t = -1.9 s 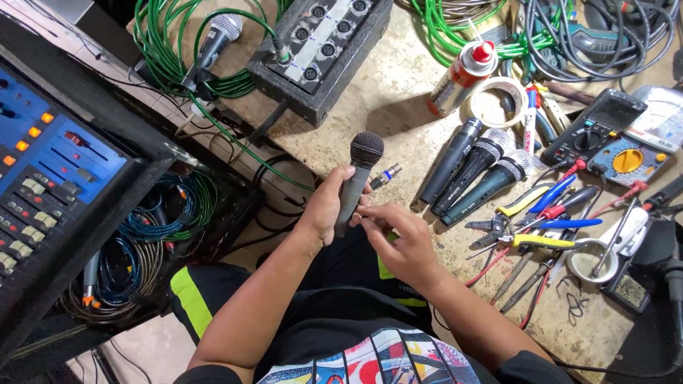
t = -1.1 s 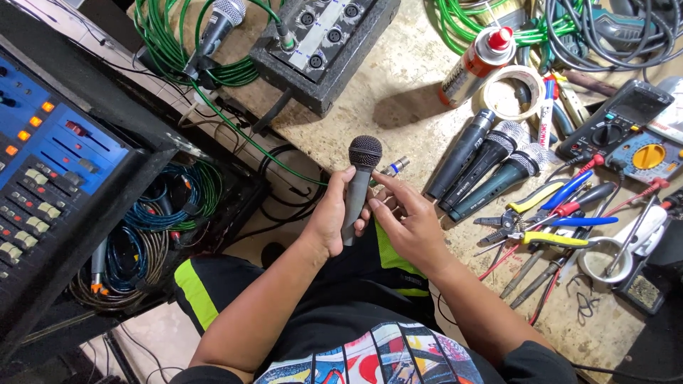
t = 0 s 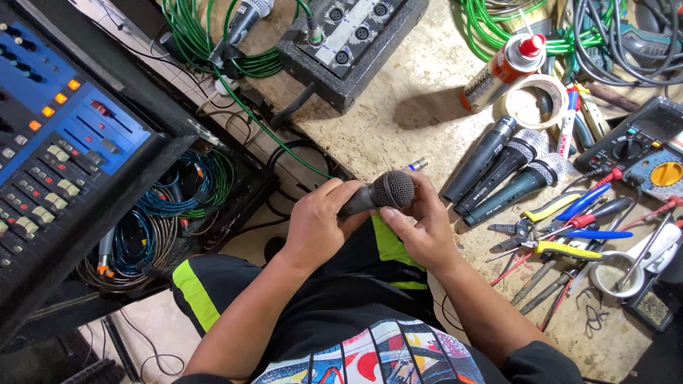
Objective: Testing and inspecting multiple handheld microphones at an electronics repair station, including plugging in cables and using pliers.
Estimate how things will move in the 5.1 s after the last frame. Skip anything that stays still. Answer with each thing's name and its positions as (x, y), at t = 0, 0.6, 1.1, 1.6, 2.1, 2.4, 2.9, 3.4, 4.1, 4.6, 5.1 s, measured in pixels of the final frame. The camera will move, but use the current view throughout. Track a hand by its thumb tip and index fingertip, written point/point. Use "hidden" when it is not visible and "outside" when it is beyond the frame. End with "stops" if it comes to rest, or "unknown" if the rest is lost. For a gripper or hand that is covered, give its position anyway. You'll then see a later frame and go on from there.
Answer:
grey handheld microphone with dark grille: (368, 197) (361, 208) (353, 211) (356, 197) (409, 116) (407, 113) (386, 120) (378, 134) (373, 139) stops
left hand: (369, 203)/(364, 181) (351, 225)/(344, 195) (344, 230)/(335, 200) (355, 218)/(340, 199) (410, 133)/(393, 115) (408, 130)/(389, 114) (391, 134)/(369, 120) (381, 148)/(360, 135) (376, 153)/(355, 138) stops
right hand: (387, 211)/(398, 172) (395, 191)/(381, 185) (401, 181)/(372, 189) (429, 195)/(416, 182) (608, 128)/(613, 119) outside outside outside outside outside outside

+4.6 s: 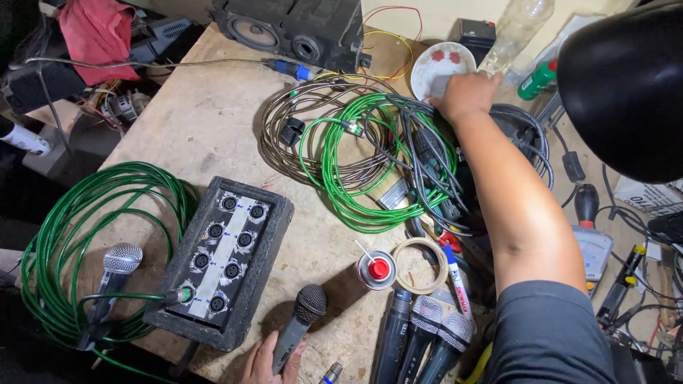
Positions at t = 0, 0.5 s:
white bowl with red flowers: (443, 73) (429, 64)
right hand: (423, 100)/(457, 99) (423, 97)/(431, 100)

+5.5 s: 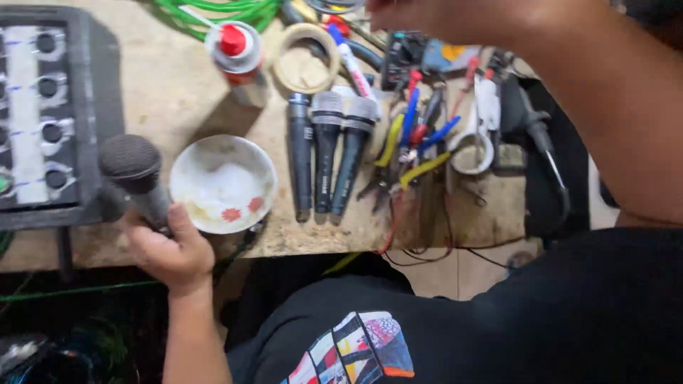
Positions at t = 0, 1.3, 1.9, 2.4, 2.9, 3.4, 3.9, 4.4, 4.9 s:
grey handheld microphone with dark grille: (147, 194) (170, 188) (181, 203) (161, 189) (162, 184) (211, 202) (218, 205) (213, 211) (214, 211)
clear plastic bottle with blue cap: hidden outside outside outside (290, 32) (317, 180) (307, 196) stops
left hand: (175, 207)/(143, 205) (192, 204)/(165, 200) (195, 212)/(174, 212) (182, 198)/(158, 199) (184, 205)/(164, 214) (225, 225)/(192, 216) (233, 230)/(200, 220) (224, 230)/(205, 224) (214, 230)/(211, 226)
right hand: (394, 76)/(393, 66) outside outside unknown

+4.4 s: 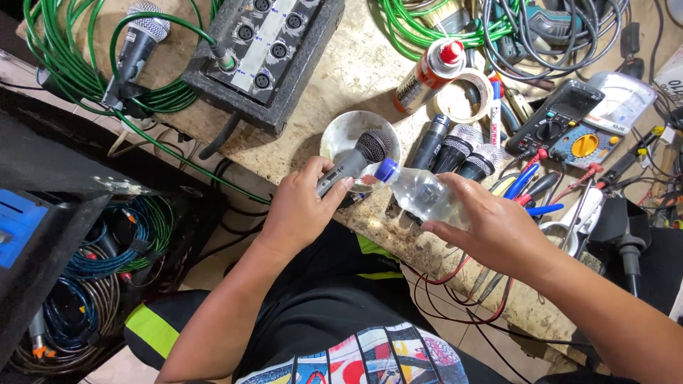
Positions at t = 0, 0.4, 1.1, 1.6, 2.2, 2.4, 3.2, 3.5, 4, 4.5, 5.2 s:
grey handheld microphone with dark grille: (348, 166) (351, 166) (351, 165) (351, 166) (351, 166) (346, 166) (352, 159) (348, 149) (358, 142) (349, 155) (350, 169)
clear plastic bottle with blue cap: (427, 196) (428, 197) (431, 197) (427, 199) (437, 200) (560, 174) outside outside outside stops
left hand: (349, 185)/(333, 173) (348, 179)/(336, 177) (349, 183)/(334, 173) (341, 184)/(338, 165) (349, 187)/(336, 165) (347, 188)/(334, 165) (353, 177)/(340, 157) (352, 165)/(336, 148) (361, 156)/(344, 136) (344, 169)/(333, 161) (353, 194)/(334, 183)
right hand: (427, 229)/(438, 180) (430, 230)/(439, 181) (430, 231)/(441, 181) (429, 231)/(439, 184) (435, 239)/(450, 186) (518, 201)/(565, 157) outside outside unknown

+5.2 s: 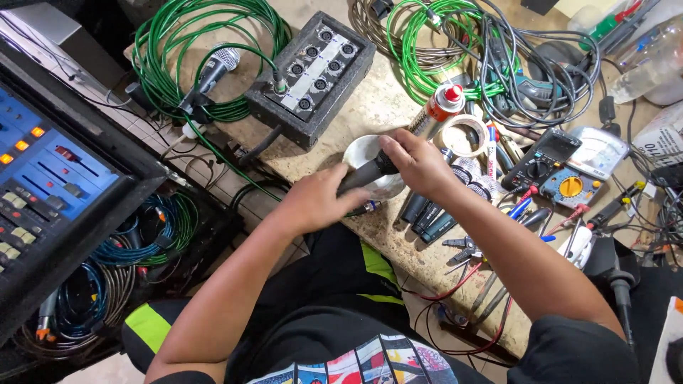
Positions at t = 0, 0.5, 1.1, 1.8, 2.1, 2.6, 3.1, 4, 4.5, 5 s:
yellow-handled wire stripper pliers: (476, 243) (476, 243) (476, 243) (476, 243) (476, 243) (482, 242) (619, 223) (453, 202) (447, 199) (425, 199)
left hand: (367, 188)/(351, 184) (346, 185)/(350, 173) (368, 181)/(353, 161) (373, 177)/(360, 171) (376, 195)/(360, 171) (378, 197)/(360, 177) (380, 191)/(362, 169) (370, 171)/(368, 182) (361, 158)/(371, 190) (378, 188)/(368, 180)
right hand: (376, 139)/(381, 147) (389, 139)/(385, 147) (339, 269)/(345, 258) (360, 284)/(367, 273) (416, 271)/(414, 257) (512, 267)/(509, 254) (620, 250)/(597, 242) (453, 232)/(462, 207) (433, 232)/(450, 193) (418, 217)/(443, 198)

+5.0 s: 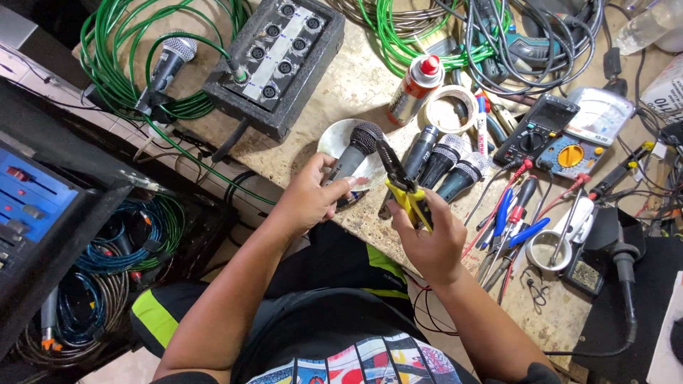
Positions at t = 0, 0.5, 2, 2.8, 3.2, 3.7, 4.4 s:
yellow-handled wire stripper pliers: (402, 187) (395, 181) (395, 181) (401, 179) (387, 183) (398, 182) (403, 178)
left hand: (350, 181)/(341, 171) (355, 180)/(344, 170) (355, 184)/(345, 170) (350, 167)/(356, 183) (355, 187)/(344, 168) (353, 179)/(351, 175) (344, 173)/(352, 175)
right hand: (394, 208)/(418, 187) (388, 199)/(406, 179) (389, 203)/(406, 183) (394, 202)/(412, 184) (378, 203)/(392, 183) (386, 200)/(401, 183) (397, 198)/(415, 179)

